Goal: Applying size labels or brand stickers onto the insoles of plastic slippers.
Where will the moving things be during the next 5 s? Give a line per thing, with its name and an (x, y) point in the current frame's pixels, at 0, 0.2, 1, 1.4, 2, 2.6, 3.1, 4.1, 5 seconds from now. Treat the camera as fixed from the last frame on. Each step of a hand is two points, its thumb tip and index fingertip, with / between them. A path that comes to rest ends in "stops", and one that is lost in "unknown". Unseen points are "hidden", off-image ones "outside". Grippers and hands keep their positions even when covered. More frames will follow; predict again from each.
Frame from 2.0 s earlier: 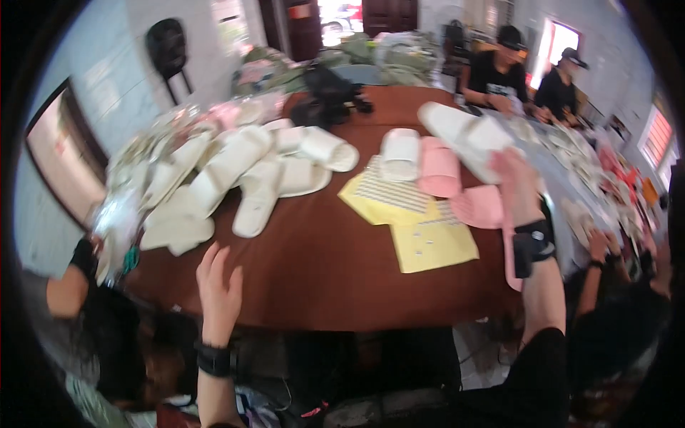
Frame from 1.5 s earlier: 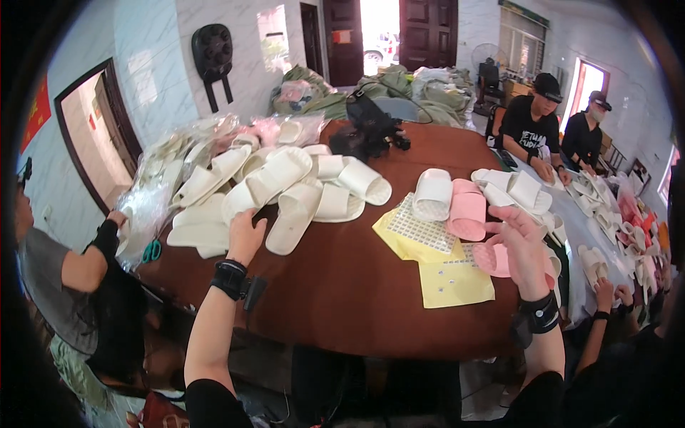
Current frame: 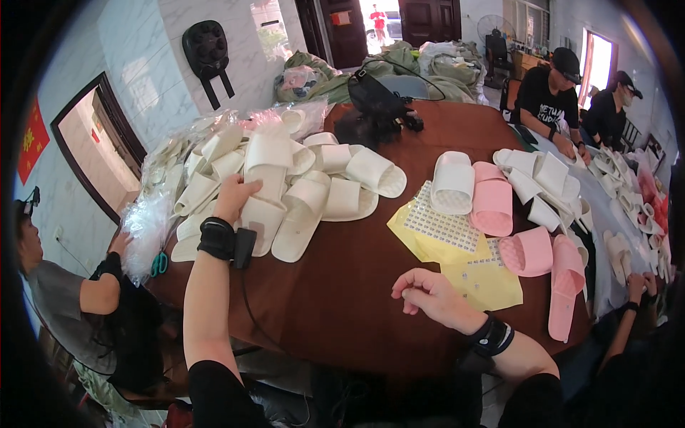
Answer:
small white slipper: (262, 214) (294, 212) (281, 226) (297, 262) (346, 289) stops
small white slipper: (269, 160) (272, 144) (364, 248) (409, 264) (424, 298) (406, 292) stops
left hand: (261, 183)/(254, 184) (271, 170)/(273, 167) (316, 247)/(324, 235) (291, 276)/(296, 267) (332, 319)/(321, 286) (385, 355)/(389, 327) (396, 354)/(395, 324) (403, 359)/(411, 341) (398, 358)/(408, 340)
right hand: (403, 294)/(396, 291) (401, 291)/(395, 279) (420, 270)/(410, 261) (468, 226)/(457, 224) (451, 233)/(443, 229) (441, 246)/(437, 231) (476, 261)/(475, 254) (471, 274)/(470, 268) (468, 290)/(468, 284)

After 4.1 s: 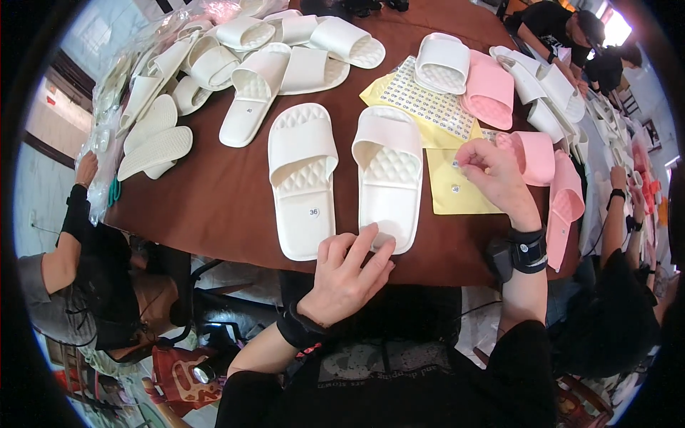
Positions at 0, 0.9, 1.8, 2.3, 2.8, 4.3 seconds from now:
round size sticker 36: (455, 188) (456, 186) (390, 207) (392, 205) (392, 202) hidden
left hand: (380, 264)/(390, 242) (375, 263)/(387, 241) (385, 255)/(387, 218) (388, 247)/(390, 215) (386, 243)/(389, 210) (395, 242)/(390, 210)
right hand: (463, 166)/(462, 160) (458, 185)/(458, 177) (400, 204)/(396, 195) (400, 202)/(396, 192) (395, 189)/(393, 179) (399, 181)/(395, 166)

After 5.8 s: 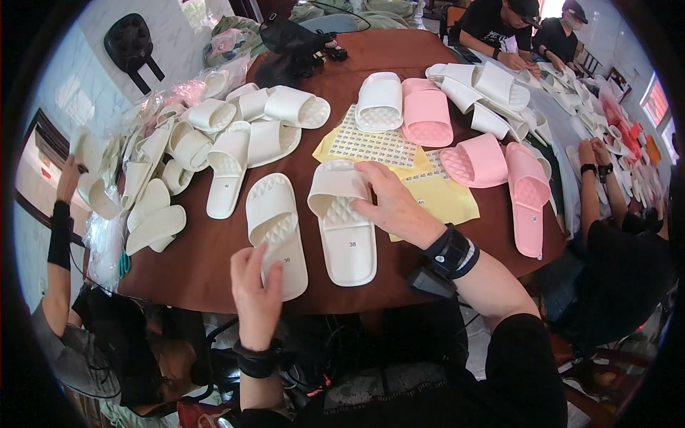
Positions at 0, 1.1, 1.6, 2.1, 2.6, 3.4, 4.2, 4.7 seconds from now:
small white slipper: (275, 232) (275, 237) (269, 258) (283, 258) (276, 256) (264, 264) (461, 79) (511, 110)
small white slipper: (344, 220) (337, 222) (328, 241) (333, 206) (306, 230) (303, 238) (487, 83) (530, 123)
large white slipper: hidden hidden hidden hidden (235, 152) (235, 152) (248, 194) (252, 196)
round size sticker 36: (352, 244) (342, 242) (333, 266) (321, 225) hidden hidden hidden hidden
round size sticker 41: hidden hidden hidden hidden hidden (232, 226) (250, 219) (261, 215)
left hand: (278, 266)/(266, 243) (270, 239)/(244, 204) (272, 267)/(241, 239) (274, 272)/(240, 243) (270, 274)/(243, 245) (260, 277)/(236, 259) (232, 240)/(212, 222) (247, 234)/(249, 228)
right hand: (358, 202)/(357, 168) (358, 202)/(354, 166) (347, 230)/(336, 190) (348, 210)/(360, 163) (332, 241)/(315, 222) (342, 225)/(333, 201) (481, 106)/(456, 100) (387, 160)/(379, 153)

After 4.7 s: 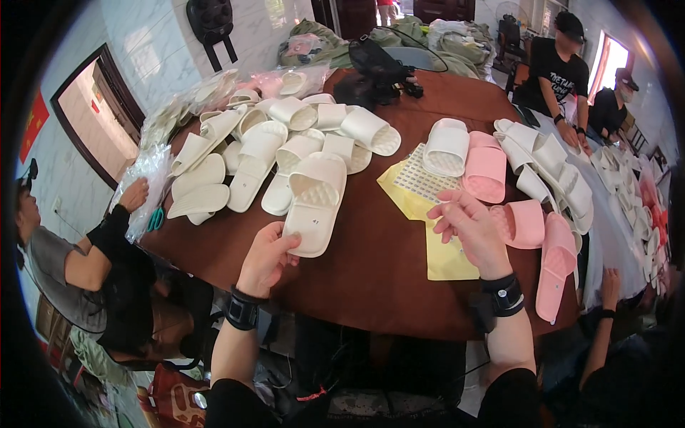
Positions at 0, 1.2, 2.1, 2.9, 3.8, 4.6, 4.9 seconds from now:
large white slipper: (291, 168) (338, 238) (334, 243) (334, 239) (333, 233) stops
large white slipper: (315, 202) (412, 261) (382, 251) (387, 249) stops
round size sticker 41: (316, 223) (405, 301) (383, 278) (397, 273) stops
left hand: (298, 236)/(300, 230) (310, 280)/(308, 244) (342, 302)/(326, 271) (331, 302)/(330, 278) (370, 311)/(374, 286) (367, 309)/(369, 288) (367, 306)/(370, 285)
right hand: (446, 205)/(440, 196) (436, 216)/(436, 191) (412, 237)/(410, 214) (408, 237)/(411, 211) (404, 276)/(393, 260) (392, 274)/(385, 263) (395, 274)/(385, 262)

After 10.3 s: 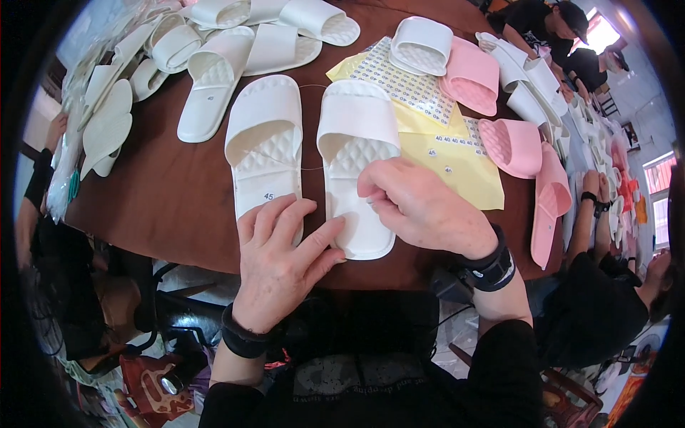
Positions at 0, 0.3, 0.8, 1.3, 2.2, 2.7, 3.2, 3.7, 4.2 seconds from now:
round size sticker 41: hidden (380, 209) (374, 201) (446, 166) (445, 189) (446, 190) (446, 190) hidden hidden
round size sticker 45: (432, 153) (432, 153) (432, 153) (432, 153) (432, 153) (432, 153) (432, 153) (409, 195) (365, 201)
left hand: (334, 256)/(334, 222) (334, 253)/(335, 225) (336, 252)/(337, 224) (334, 258)/(345, 241) (323, 258)/(338, 242) (323, 260)/(335, 242) (323, 258)/(338, 241) (331, 261)/(345, 241) (331, 260)/(346, 240)
right hand: (379, 200)/(372, 187) (388, 207)/(380, 192) (384, 197)/(375, 179) (456, 166)/(454, 150) (451, 186)/(452, 175) (453, 169)/(455, 159) (447, 171)/(446, 156) (417, 193)/(416, 178) (373, 195)/(366, 183)

